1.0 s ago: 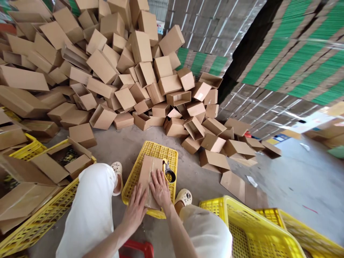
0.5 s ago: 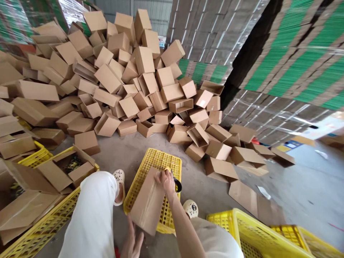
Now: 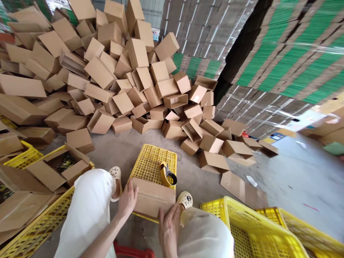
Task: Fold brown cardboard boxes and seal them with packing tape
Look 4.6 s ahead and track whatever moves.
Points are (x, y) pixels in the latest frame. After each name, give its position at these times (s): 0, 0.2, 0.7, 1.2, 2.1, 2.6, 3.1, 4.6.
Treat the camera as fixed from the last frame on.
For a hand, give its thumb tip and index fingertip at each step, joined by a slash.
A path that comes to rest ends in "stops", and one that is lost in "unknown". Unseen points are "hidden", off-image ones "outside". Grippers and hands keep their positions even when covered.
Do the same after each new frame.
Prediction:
left hand: (135, 188)/(130, 178) (143, 194)/(144, 182) (141, 193)/(141, 181) (143, 191)/(146, 182) (144, 193)/(144, 181) (142, 205)/(144, 192) (143, 210)/(146, 196) (143, 210)/(143, 191)

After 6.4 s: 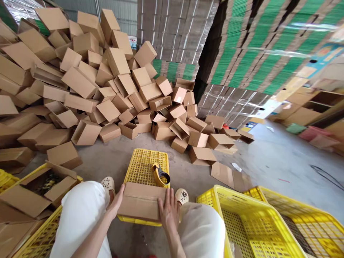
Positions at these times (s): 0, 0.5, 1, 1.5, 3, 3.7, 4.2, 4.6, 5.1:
taped brown cardboard box: (142, 201) (139, 197) (157, 200) stops
right hand: (158, 197)/(166, 189) (164, 193)/(161, 194) (171, 194)/(170, 185) (162, 188)/(168, 177) (171, 185)/(170, 179) stops

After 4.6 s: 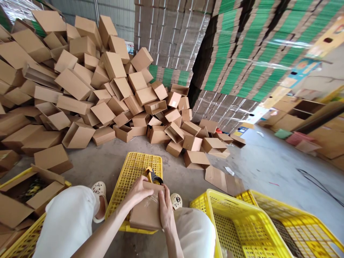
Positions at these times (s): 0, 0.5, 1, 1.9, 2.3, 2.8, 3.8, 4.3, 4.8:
left hand: (150, 191)/(147, 181) (152, 191)/(148, 181) (148, 187)/(144, 174) (143, 208)/(145, 180) (143, 204)/(147, 181) (147, 197)/(147, 183) (146, 205)/(146, 186) (144, 187)/(145, 183) (144, 193)/(144, 184)

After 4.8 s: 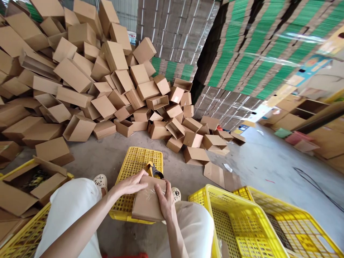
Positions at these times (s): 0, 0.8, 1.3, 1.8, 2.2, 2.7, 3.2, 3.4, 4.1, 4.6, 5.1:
left hand: (146, 187)/(146, 178) (146, 175)/(147, 177) (147, 196)/(141, 173) (144, 196)/(138, 174) (148, 192)/(141, 170) (145, 198)/(139, 178) (147, 196)/(138, 176) (150, 190)/(141, 170) (145, 199)/(138, 178) (148, 195)/(139, 174) (147, 195)/(140, 177)

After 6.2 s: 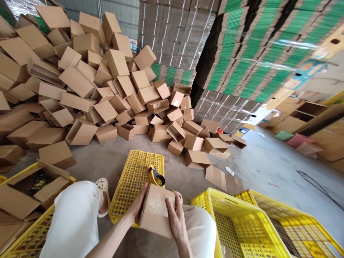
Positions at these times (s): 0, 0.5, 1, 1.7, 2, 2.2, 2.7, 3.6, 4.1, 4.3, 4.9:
taped brown cardboard box: (157, 210) (148, 214) (140, 202) (139, 199) (138, 201) stops
right hand: (169, 199)/(172, 191) (175, 204)/(176, 197) (158, 197)/(164, 190) (145, 196)/(154, 186) (142, 199)/(144, 186) (145, 205)/(149, 192) (144, 209)/(147, 195) (148, 204)/(155, 193) (146, 212)/(149, 200) (147, 219)/(151, 205) (150, 219)/(152, 206)

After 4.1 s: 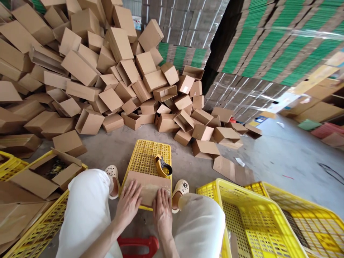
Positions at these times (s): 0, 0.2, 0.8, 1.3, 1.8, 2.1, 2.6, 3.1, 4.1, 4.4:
left hand: (138, 196)/(142, 185) (136, 199)/(137, 187) (134, 197)/(136, 186) (144, 196)/(150, 186) (144, 187)/(145, 187) (142, 187)/(143, 186) (144, 186)/(143, 184) (135, 184)/(130, 171) (146, 180)/(143, 171) (148, 180)/(143, 170)
right hand: (155, 201)/(158, 189) (156, 207)/(160, 194) (159, 207)/(161, 195) (154, 197)/(153, 186) (151, 197)/(153, 185) stops

